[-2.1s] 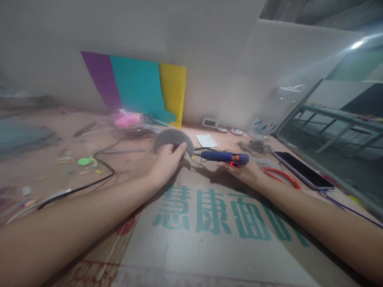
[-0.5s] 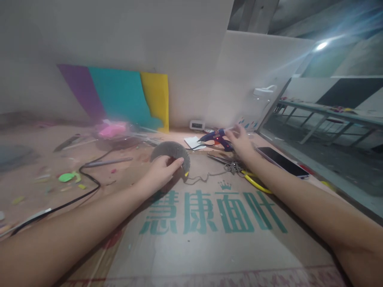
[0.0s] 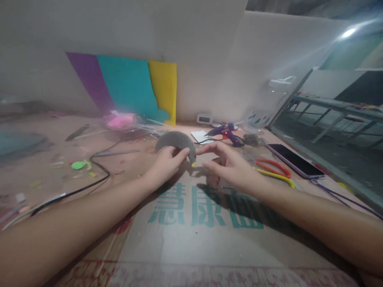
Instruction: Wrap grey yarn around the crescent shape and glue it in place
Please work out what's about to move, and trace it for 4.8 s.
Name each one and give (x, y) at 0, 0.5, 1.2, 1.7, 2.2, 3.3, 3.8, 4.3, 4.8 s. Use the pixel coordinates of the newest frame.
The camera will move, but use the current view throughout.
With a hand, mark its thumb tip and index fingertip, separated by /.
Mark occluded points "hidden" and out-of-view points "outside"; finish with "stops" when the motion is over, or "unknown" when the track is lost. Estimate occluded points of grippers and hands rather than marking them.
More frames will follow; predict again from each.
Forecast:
grey yarn-wrapped crescent: (177, 140) (177, 139) (182, 143) (186, 142) (189, 140) (189, 141) (185, 137) (188, 138) (189, 139)
left hand: (189, 148)/(182, 162) (189, 148)/(184, 161) (195, 154)/(188, 169) (198, 156)/(188, 170) (198, 173)/(202, 159) (197, 164)/(198, 159) (193, 158)/(193, 156) (195, 161)/(196, 159) (196, 160)/(195, 158)
right hand: (202, 162)/(203, 155) (197, 173)/(202, 167) (200, 165)/(202, 169) (198, 163)/(203, 168) (201, 159)/(205, 165) (200, 162)/(203, 167) (198, 172)/(199, 173) (198, 169)/(202, 176) (199, 167)/(206, 175)

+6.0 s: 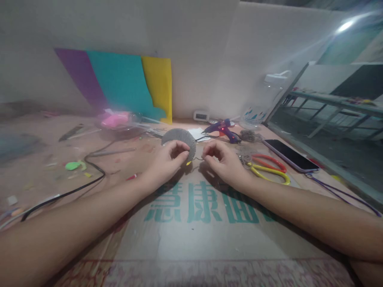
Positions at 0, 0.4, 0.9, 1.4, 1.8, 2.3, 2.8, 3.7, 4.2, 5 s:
grey yarn-wrapped crescent: (181, 135) (181, 135) (176, 133) (181, 133) (182, 134) (184, 136) (189, 133) (185, 141) (186, 144) (192, 137)
left hand: (189, 153)/(187, 150) (189, 153)/(188, 151) (184, 149)/(183, 148) (188, 153)/(188, 151) (189, 154)/(190, 154) (192, 158)/(193, 157) (187, 155)/(186, 162) (196, 159)/(194, 155) (190, 156)/(183, 150) (189, 155)/(189, 154)
right hand: (206, 156)/(205, 155) (210, 159)/(207, 159) (213, 138)/(210, 145) (201, 155)/(200, 157) (196, 161)/(196, 163) (200, 155)/(201, 162) (204, 149)/(204, 156) (201, 153)/(202, 157) (198, 158)/(192, 158) (199, 157)/(197, 155)

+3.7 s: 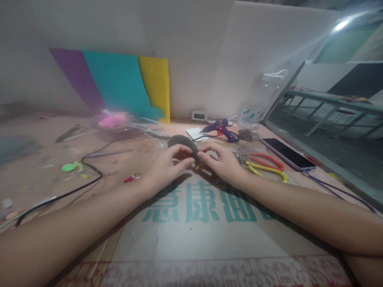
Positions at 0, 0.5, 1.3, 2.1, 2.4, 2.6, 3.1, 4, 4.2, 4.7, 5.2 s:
left hand: (194, 159)/(192, 155) (188, 156)/(181, 150) (187, 155)/(186, 154) (188, 156)/(186, 154) (187, 156)/(185, 153) stops
right hand: (199, 153)/(199, 157) (196, 158)/(189, 158) (197, 156)/(195, 155) (196, 159)/(193, 160) (195, 161)/(193, 162) (195, 160)/(194, 161) (191, 168)/(191, 158) (196, 159)/(195, 164) (198, 157)/(195, 164) (195, 163)/(191, 155) (196, 158)/(193, 163)

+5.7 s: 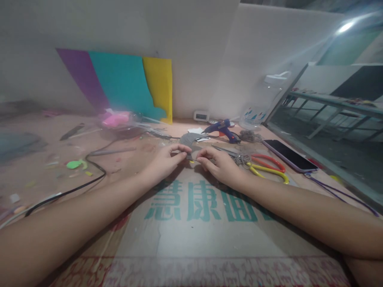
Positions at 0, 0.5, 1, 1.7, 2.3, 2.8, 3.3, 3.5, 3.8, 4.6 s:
right hand: (198, 159)/(197, 161) (194, 168)/(194, 158) (196, 161)/(195, 164) (196, 162)/(197, 164) (198, 159)/(198, 162) (199, 159)/(201, 167) (198, 159)/(200, 167) (198, 159)/(200, 167) (192, 167)/(194, 157) (197, 160)/(195, 159)

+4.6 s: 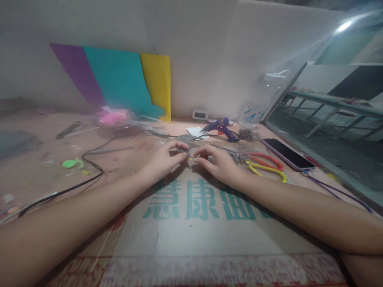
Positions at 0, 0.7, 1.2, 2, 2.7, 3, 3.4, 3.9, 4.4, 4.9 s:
grey yarn-wrapped crescent: (184, 140) (184, 139) (185, 137) (189, 140) (178, 131) (177, 131) (177, 131) (179, 133) (175, 132) (173, 130)
blue hot glue gun: (219, 126) (219, 126) (219, 126) (219, 126) (252, 97) (231, 134) (220, 166) (233, 141) (227, 148) (221, 155)
left hand: (189, 154)/(187, 150) (190, 152)/(187, 150) (188, 153)/(186, 150) (189, 154)/(184, 142) (189, 150)/(185, 149) (189, 147)/(185, 148) (188, 147)/(184, 149) (189, 148)/(185, 148) (186, 146)/(183, 146) (185, 144)/(182, 146)
right hand: (195, 159)/(194, 158) (198, 157)/(198, 165) (198, 153)/(196, 154) (224, 137)/(223, 129) (238, 109)/(240, 113) (219, 142)/(216, 145) (215, 181)/(208, 176) (221, 146)/(218, 147) unknown

